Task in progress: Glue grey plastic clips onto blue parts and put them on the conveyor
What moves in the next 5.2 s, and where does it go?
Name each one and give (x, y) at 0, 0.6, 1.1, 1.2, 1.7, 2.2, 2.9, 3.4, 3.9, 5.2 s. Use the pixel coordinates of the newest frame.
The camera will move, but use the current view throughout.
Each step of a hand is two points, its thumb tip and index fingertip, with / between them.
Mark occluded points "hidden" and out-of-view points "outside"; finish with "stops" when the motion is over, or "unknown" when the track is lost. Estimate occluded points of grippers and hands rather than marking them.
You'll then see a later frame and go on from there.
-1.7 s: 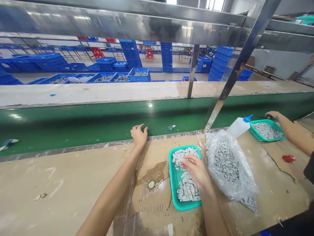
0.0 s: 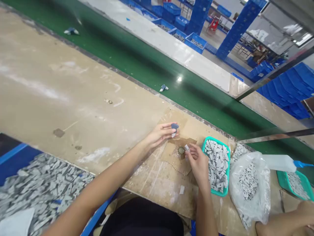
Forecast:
blue part with white tips: (175, 127) (184, 131) (185, 131) (185, 131) (182, 133) (186, 152) (177, 148) (170, 143) (177, 104) (164, 85)
small grey plastic clip: (187, 148) (180, 149) (180, 149) (180, 149) (180, 148) (191, 148) (182, 143) (181, 140) (198, 107) hidden
left hand: (176, 131)/(177, 124) (176, 133)/(178, 130) (175, 133)/(177, 130) (175, 133)/(177, 130) (177, 134)/(177, 131) (184, 155)/(186, 148) (184, 150)/(183, 146) (181, 147)/(181, 139) (199, 111)/(198, 108) (187, 115)/(185, 108)
right hand: (186, 150)/(187, 145) (182, 153)/(181, 151) (181, 154)/(180, 151) (181, 154)/(180, 151) (181, 153)/(180, 151) (194, 152)/(192, 147) (188, 151)/(182, 145) (207, 153)/(206, 142) (227, 202)/(229, 193) (219, 160)/(219, 159)

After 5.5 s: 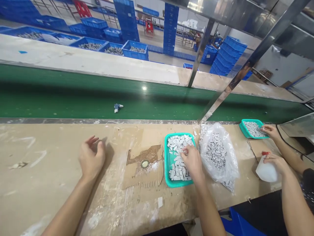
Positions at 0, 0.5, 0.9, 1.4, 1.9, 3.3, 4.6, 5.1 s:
blue part with white tips: hidden hidden (183, 119) (183, 119) (183, 119) (171, 112) (121, 182) (126, 177)
small grey plastic clip: hidden (173, 154) (152, 161) (141, 166) (139, 167) (142, 160) (136, 171) (137, 170)
left hand: (101, 143)/(96, 137) (98, 146)/(97, 139) (94, 149)/(101, 141) (95, 151)/(102, 142) (95, 151)/(102, 142) (175, 115)/(175, 113) (139, 179)/(139, 169) (141, 175)/(142, 166)
right hand: (182, 150)/(182, 151) (174, 155)/(172, 151) (152, 163)/(150, 160) (143, 170)/(142, 166) (142, 172)/(139, 168) (145, 166)/(139, 162) (146, 172)/(137, 171) (150, 170)/(134, 171)

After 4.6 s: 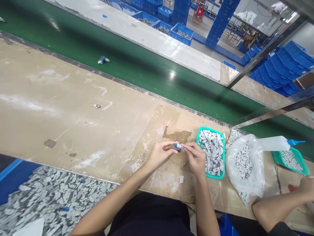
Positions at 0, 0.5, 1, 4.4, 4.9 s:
blue part with white tips: (177, 147) (177, 146) (182, 144) (174, 86) (174, 86)
white glue bottle with blue nozzle: hidden hidden hidden (212, 149) (171, 148)
left hand: (180, 152)/(178, 145) (179, 149)/(179, 143) (182, 148)/(181, 142) (173, 143)/(179, 126) (152, 147)/(162, 132)

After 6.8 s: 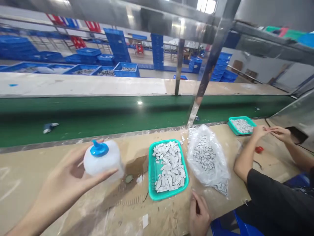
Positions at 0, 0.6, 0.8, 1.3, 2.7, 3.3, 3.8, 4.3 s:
white glue bottle with blue nozzle: hidden (178, 124) (184, 128) (187, 128) (183, 130) stops
blue part with white tips: (206, 119) (206, 119) (206, 119) (206, 119) (206, 119) (148, 123) (57, 166) (78, 163)
small grey plastic clip: hidden hidden hidden hidden (161, 161) (163, 173) (129, 174) (125, 178)
right hand: (194, 198)/(191, 193) (198, 199)/(193, 192) (199, 200)/(193, 193) (198, 199)/(191, 193) (159, 163)/(163, 158) (163, 176)/(165, 169) (126, 178)/(131, 173) (123, 183)/(130, 174)

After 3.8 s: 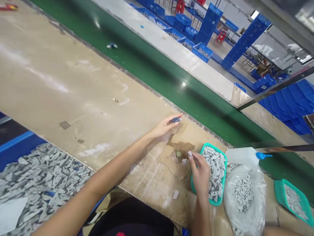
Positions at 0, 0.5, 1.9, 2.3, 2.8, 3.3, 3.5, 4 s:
blue part with white tips: (175, 120) (171, 120) (175, 127) (180, 135) (186, 150) stops
small grey plastic clip: (190, 154) (182, 153) (178, 152) (189, 151) (190, 153) (188, 152) stops
left hand: (181, 123)/(183, 115) (176, 122)/(175, 119) (179, 129)/(179, 129) (181, 140)/(183, 136) (183, 154)/(188, 152) stops
right hand: (190, 157)/(189, 153) (182, 157)/(185, 152) (180, 158)/(179, 153) (191, 158)/(191, 150) (193, 160)/(191, 153) (192, 160)/(190, 153) (192, 160)/(189, 153) (192, 161)/(187, 151)

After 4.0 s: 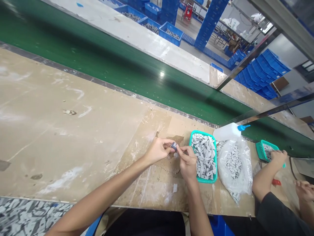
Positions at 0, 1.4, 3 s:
blue part with white tips: (173, 146) (153, 123) hidden
small grey plastic clip: (175, 145) (153, 118) hidden
left hand: (173, 150)/(177, 148) (149, 124)/(155, 119) (212, 104)/(210, 97)
right hand: (182, 153)/(174, 146) (200, 148)/(198, 141) (192, 142)/(190, 139)

